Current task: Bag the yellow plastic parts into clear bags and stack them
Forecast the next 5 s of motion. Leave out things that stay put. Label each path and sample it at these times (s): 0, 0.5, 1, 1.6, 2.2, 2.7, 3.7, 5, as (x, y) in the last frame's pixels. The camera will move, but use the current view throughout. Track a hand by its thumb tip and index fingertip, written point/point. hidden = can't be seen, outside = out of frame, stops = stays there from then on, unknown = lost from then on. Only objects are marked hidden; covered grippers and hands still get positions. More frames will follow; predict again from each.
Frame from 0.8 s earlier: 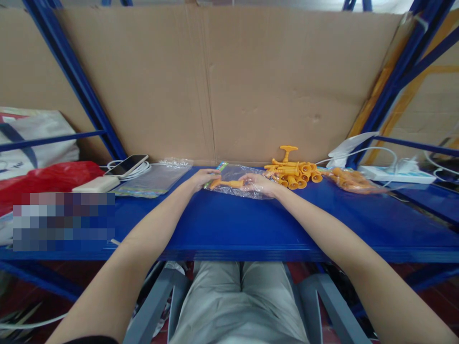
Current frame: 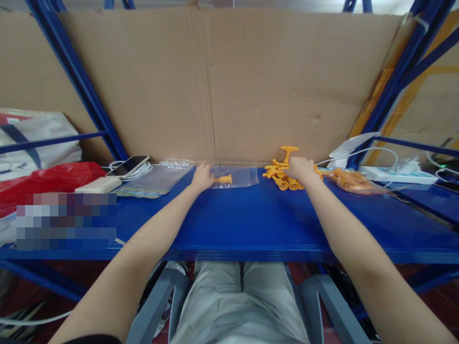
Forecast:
clear plastic bag with colorful header: (233, 177) (233, 177) (236, 181) (239, 185) (242, 189) (242, 186) (242, 187) (233, 179)
yellow T-handled plastic part: (222, 180) (223, 180) (224, 184) (226, 189) (232, 192) (232, 191) (230, 192) (219, 184)
yellow T-handled plastic part: hidden hidden (261, 179) (246, 183) (244, 181) (241, 179) (240, 179) (225, 175)
left hand: (211, 174)/(213, 167) (217, 176)/(217, 182) unknown
right hand: (284, 169)/(288, 163) (292, 174)/(291, 167) (269, 181)/(269, 181) (253, 186)/(254, 185) (248, 184)/(247, 184) (250, 184)/(248, 177) (243, 191)/(241, 192) unknown

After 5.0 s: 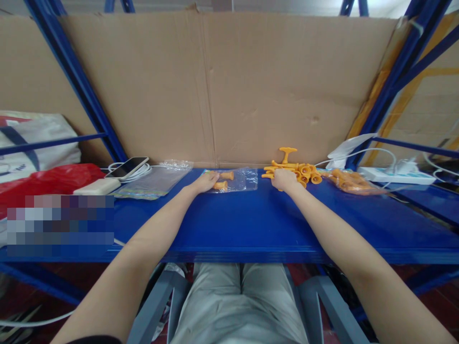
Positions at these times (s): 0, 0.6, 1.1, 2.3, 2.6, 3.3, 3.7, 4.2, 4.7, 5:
clear plastic bag with colorful header: (232, 181) (232, 180) (232, 180) (232, 182) (233, 182) (234, 184) (234, 188) stops
yellow T-handled plastic part: (218, 185) (218, 186) (218, 186) (219, 188) (219, 188) (220, 189) (219, 192) (219, 193) (223, 194) (223, 194)
yellow T-handled plastic part: (224, 176) (225, 176) (225, 175) (227, 176) (227, 176) (229, 178) (227, 180) (228, 183) stops
yellow T-handled plastic part: hidden (265, 180) (283, 158) (257, 184) (259, 181) (251, 185) (252, 178) (251, 182) (251, 185) (246, 184)
left hand: (219, 175)/(220, 175) (218, 175)/(219, 174) (218, 175)/(219, 174) (220, 177)/(222, 177) (220, 176)/(222, 177) (222, 177)/(224, 177) (223, 176)/(225, 181) (225, 173)/(228, 177) (226, 170)/(230, 172) (224, 169)/(227, 171)

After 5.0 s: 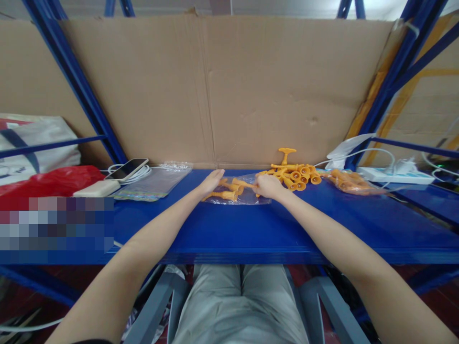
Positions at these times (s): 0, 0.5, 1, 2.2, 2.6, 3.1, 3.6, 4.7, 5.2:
clear plastic bag with colorful header: (236, 190) (235, 189) (233, 187) (232, 186) (231, 185) (224, 181) (224, 181) (234, 183) (235, 183)
yellow T-handled plastic part: (222, 195) (224, 194) (222, 193) (228, 192) (226, 191) (217, 187) (216, 188) (223, 189) (227, 189)
yellow T-handled plastic part: (245, 184) (240, 182) (235, 179) (237, 179) (236, 180) (225, 177) (225, 177) (230, 178) hidden
yellow T-handled plastic part: hidden (272, 176) (272, 176) (272, 176) (266, 179) (259, 182) (254, 186) (253, 182) (248, 182)
left hand: (223, 170)/(227, 172) (221, 168)/(226, 171) (221, 169)/(224, 172) (230, 181)/(228, 186) (229, 182)/(225, 185) (216, 177)/(217, 180) (216, 175)/(217, 178) (220, 173)/(221, 176) (223, 172)/(225, 175)
right hand: (255, 187)/(256, 188) (250, 185)/(249, 181) (247, 190)/(244, 179) (240, 194)/(232, 192) (255, 181)/(254, 183) (265, 175)/(260, 178) (257, 188)/(251, 184) (259, 184)/(255, 183) (253, 186)/(251, 188)

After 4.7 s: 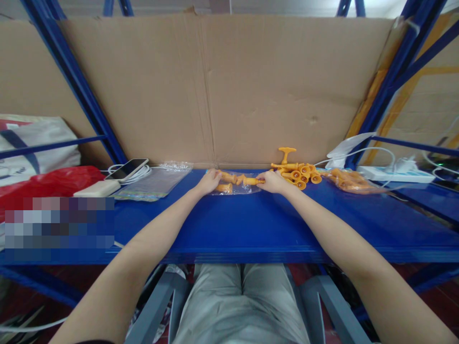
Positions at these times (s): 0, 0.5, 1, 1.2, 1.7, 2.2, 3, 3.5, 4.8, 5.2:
yellow T-handled plastic part: (253, 182) (248, 182) (245, 184) (243, 182) (239, 180) (240, 180) hidden hidden hidden hidden
yellow T-handled plastic part: hidden hidden (284, 180) (284, 180) (284, 180) (279, 182) (271, 186) (270, 173) (256, 179) (255, 179)
right hand: (259, 184)/(255, 182) (253, 185)/(251, 188) (249, 182)/(243, 182) (256, 181)/(253, 184) (246, 187)/(256, 193) (267, 176)/(265, 178) (275, 182)/(266, 182) (276, 173)/(274, 171) (256, 181)/(255, 181) (256, 182)/(256, 184)

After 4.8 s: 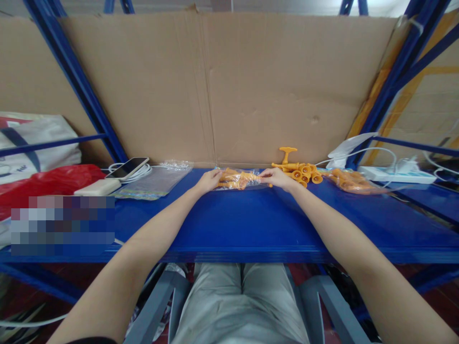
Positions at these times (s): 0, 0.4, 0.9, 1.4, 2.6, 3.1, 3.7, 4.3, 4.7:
clear plastic bag with colorful header: (237, 179) (237, 180) (240, 181) (246, 183) (237, 182) (237, 182) (236, 187) (240, 191) (244, 194)
left hand: (221, 172)/(225, 173) (222, 172)/(226, 174) (227, 174)/(231, 175) (237, 179)/(241, 177) (222, 172)/(222, 170) (225, 175)/(228, 174) (225, 171)/(224, 179) (221, 172)/(221, 179) (225, 175)/(226, 177)
right hand: (256, 181)/(255, 180) (257, 182)/(257, 183) (256, 185)/(259, 187) (256, 179)/(251, 177) (252, 181)/(254, 182) (252, 179)/(255, 182) (259, 177)/(261, 179) (260, 176)/(264, 179) (264, 175)/(265, 172)

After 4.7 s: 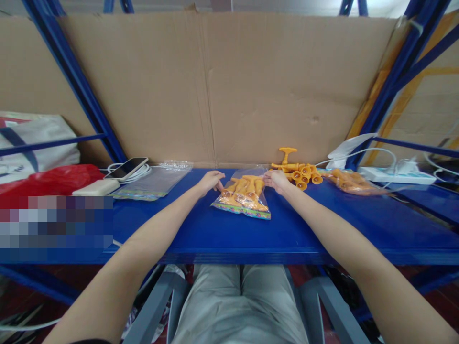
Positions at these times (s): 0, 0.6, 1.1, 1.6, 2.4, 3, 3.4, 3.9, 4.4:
clear plastic bag with colorful header: (243, 194) (238, 200) (240, 201) (242, 198) (242, 198) (237, 200) (241, 201) (243, 212) (248, 187)
left hand: (225, 175)/(226, 177) (225, 178)/(223, 173) (224, 178)/(222, 173) (228, 177)/(227, 176) (220, 180)/(226, 182) (217, 180)/(223, 184) (221, 178)/(229, 181) (228, 179)/(235, 183) (216, 176)/(223, 180)
right hand: (264, 175)/(265, 173) (255, 176)/(256, 175) (254, 177)/(256, 178) (257, 177)/(256, 176) (264, 181)/(262, 184) (255, 179)/(260, 187) (254, 167)/(261, 174) (247, 192)/(246, 192) (254, 173)/(256, 174)

